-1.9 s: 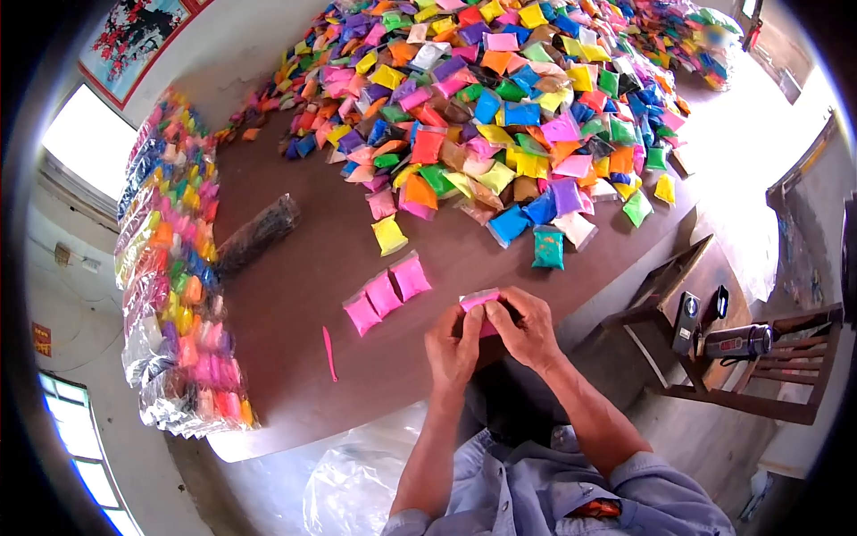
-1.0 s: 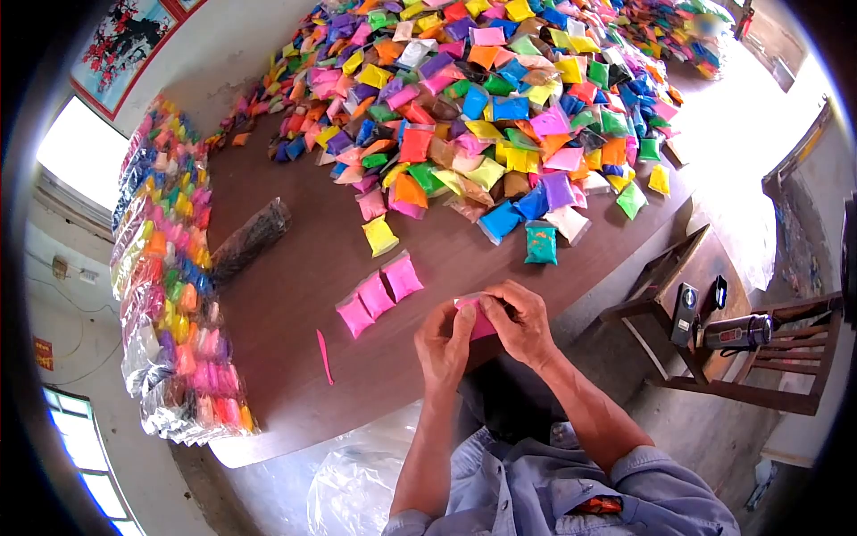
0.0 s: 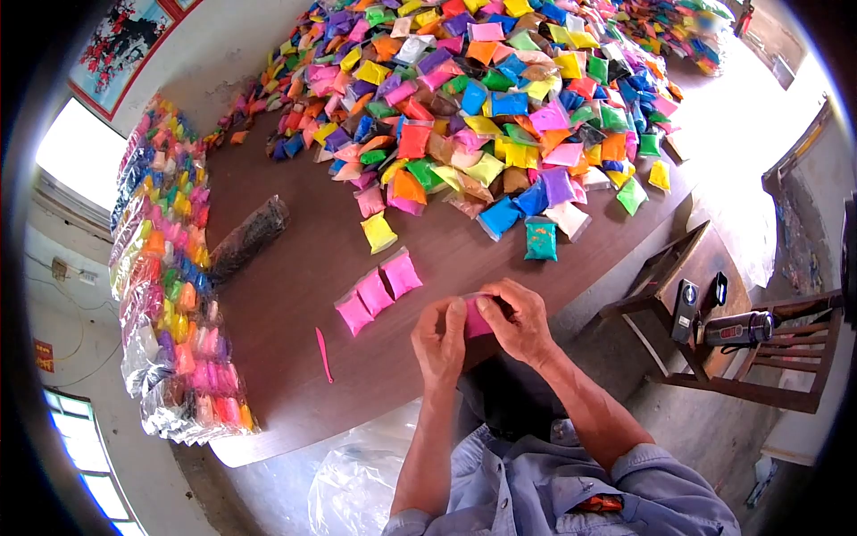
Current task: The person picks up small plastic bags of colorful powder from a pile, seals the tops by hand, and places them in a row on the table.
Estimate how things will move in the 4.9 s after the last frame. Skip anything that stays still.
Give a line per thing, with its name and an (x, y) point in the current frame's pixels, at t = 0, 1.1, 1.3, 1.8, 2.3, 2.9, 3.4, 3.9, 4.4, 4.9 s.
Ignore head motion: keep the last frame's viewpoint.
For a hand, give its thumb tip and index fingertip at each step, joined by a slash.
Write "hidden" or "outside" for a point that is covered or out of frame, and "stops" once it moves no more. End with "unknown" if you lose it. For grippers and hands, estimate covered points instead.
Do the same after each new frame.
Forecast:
small clear bag of pink powder: (475, 316) (473, 308) (476, 301) (474, 297) (474, 293) (478, 300) stops
left hand: (456, 302)/(459, 304) (463, 303)/(463, 307) (468, 304)/(469, 307) (471, 305)/(468, 307) (470, 305)/(466, 303) (439, 413)/(439, 399) (432, 414)/(421, 397) (429, 408)/(422, 395) (422, 414)/(417, 402) (430, 424)/(430, 419)

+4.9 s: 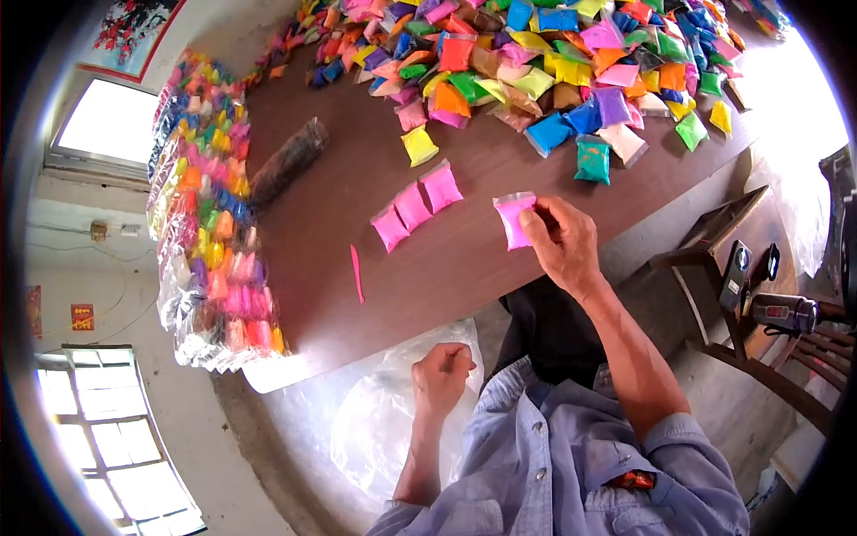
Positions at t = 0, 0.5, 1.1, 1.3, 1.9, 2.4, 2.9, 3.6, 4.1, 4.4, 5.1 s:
small clear bag of pink powder: (516, 220) (512, 227) (512, 240) (516, 241) (519, 238) (507, 229) (509, 219) (505, 218) (511, 221) (512, 232) (514, 223)
left hand: (460, 353)/(460, 348) (468, 259)/(462, 246) (502, 239)/(497, 228) (501, 235)/(497, 228) (504, 235)/(497, 229) (494, 225)/(488, 217) (496, 230)/(493, 226) stops
right hand: (525, 216)/(531, 211) (525, 226)/(530, 217) (522, 223)/(519, 220) (519, 224)/(518, 224) (527, 211)/(527, 211) (502, 212)/(492, 211) (517, 210)/(516, 206) (513, 203)/(511, 207) (523, 203)/(525, 201) (516, 208)/(518, 207) (529, 200)/(533, 199)

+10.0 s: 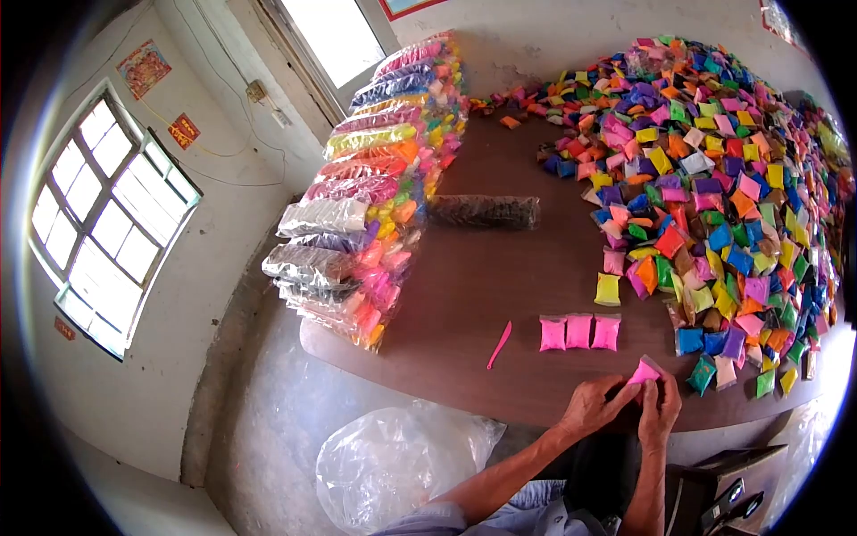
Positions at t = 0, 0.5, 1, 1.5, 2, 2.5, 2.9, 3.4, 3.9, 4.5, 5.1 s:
small clear bag of pink powder: (644, 375) (639, 379) (636, 386) (633, 390) (630, 394) (628, 396) (626, 394) (632, 387) (635, 383) stops
right hand: (651, 380)/(651, 368) (649, 384)/(647, 373) (645, 386)/(642, 378) (644, 386)/(641, 380) (641, 386)/(639, 382) (641, 386)/(640, 383) (641, 383)/(638, 380) (644, 381)/(640, 382) (647, 380)/(644, 376) stops

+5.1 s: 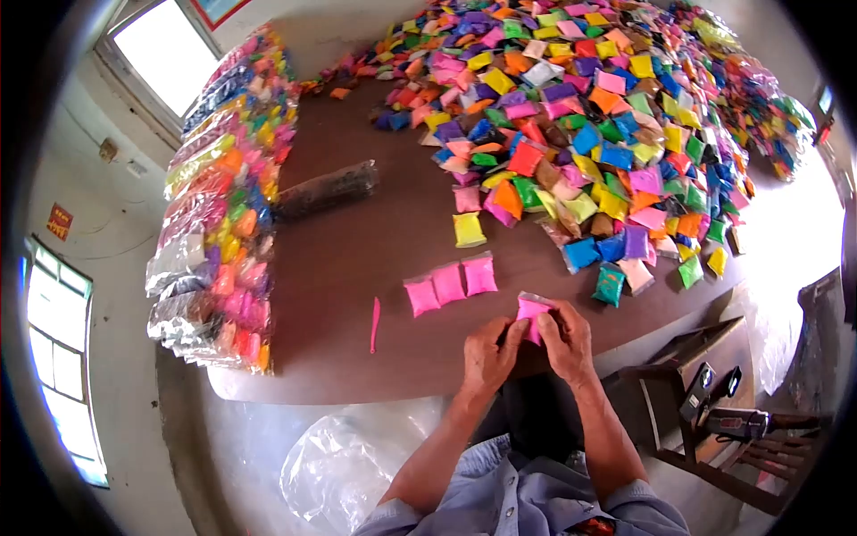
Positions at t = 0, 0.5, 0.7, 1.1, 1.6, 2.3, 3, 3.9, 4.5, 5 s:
small clear bag of pink powder: (532, 315) (527, 323) (527, 331) (526, 336) (523, 348) (523, 332) (523, 329) (525, 333) stops
thin pink plastic knife: (375, 326) (375, 326) (375, 326) (375, 326) (375, 326) (375, 323) (371, 331) (492, 318) (512, 308) (494, 319)
left hand: (523, 323)/(518, 323) (518, 321)/(512, 322) (522, 323)/(514, 327) (514, 325)/(510, 323) (508, 336)/(500, 333) (371, 330)/(362, 330) (370, 338)/(365, 337) (489, 324)/(488, 317) (512, 311)/(512, 309) (494, 324)/(493, 320)
right hand: (542, 316)/(540, 304) (538, 321)/(536, 309) (537, 326)/(535, 315) (537, 325)/(536, 321) (530, 334)/(529, 330) (536, 328)/(542, 307) (537, 351)/(534, 338) stops

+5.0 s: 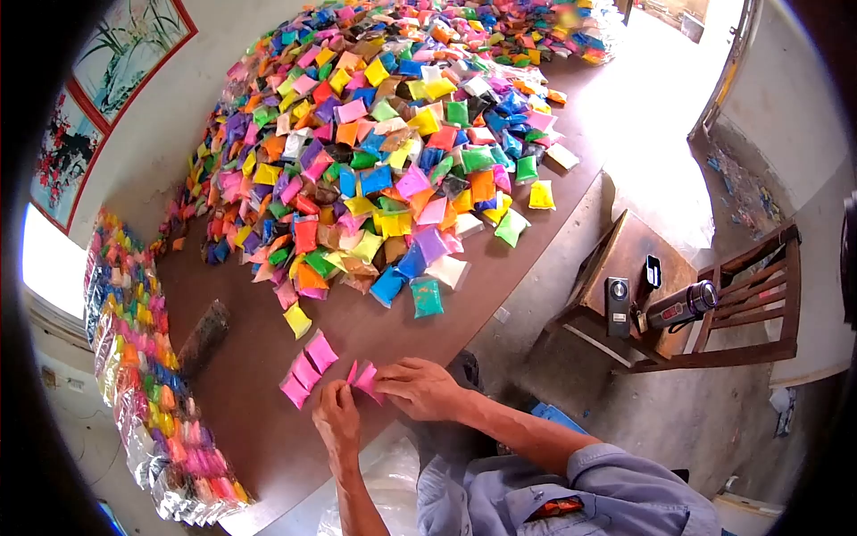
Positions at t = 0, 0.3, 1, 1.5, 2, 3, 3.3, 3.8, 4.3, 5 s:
thin pink plastic knife: (349, 381) (357, 390) (356, 390) (349, 399) (344, 394) (339, 400) (360, 401) (350, 405) (337, 402) hidden
left hand: (345, 387)/(343, 384) (350, 401)/(348, 398) (353, 398)/(351, 396) (348, 406)/(346, 404) (344, 400)/(343, 400) (341, 408)/(338, 406) (356, 410)/(354, 407) (357, 411)/(353, 409) (341, 405)/(339, 403) (352, 406)/(349, 405)
right hand: (391, 395)/(376, 388) (393, 397)/(376, 386) (390, 399)/(375, 383) (387, 400)/(372, 382) (381, 391)/(370, 377) (373, 385)/(372, 377) (375, 384)/(368, 374) (374, 390)/(371, 376) (373, 401)/(369, 379) (375, 399)/(372, 380)

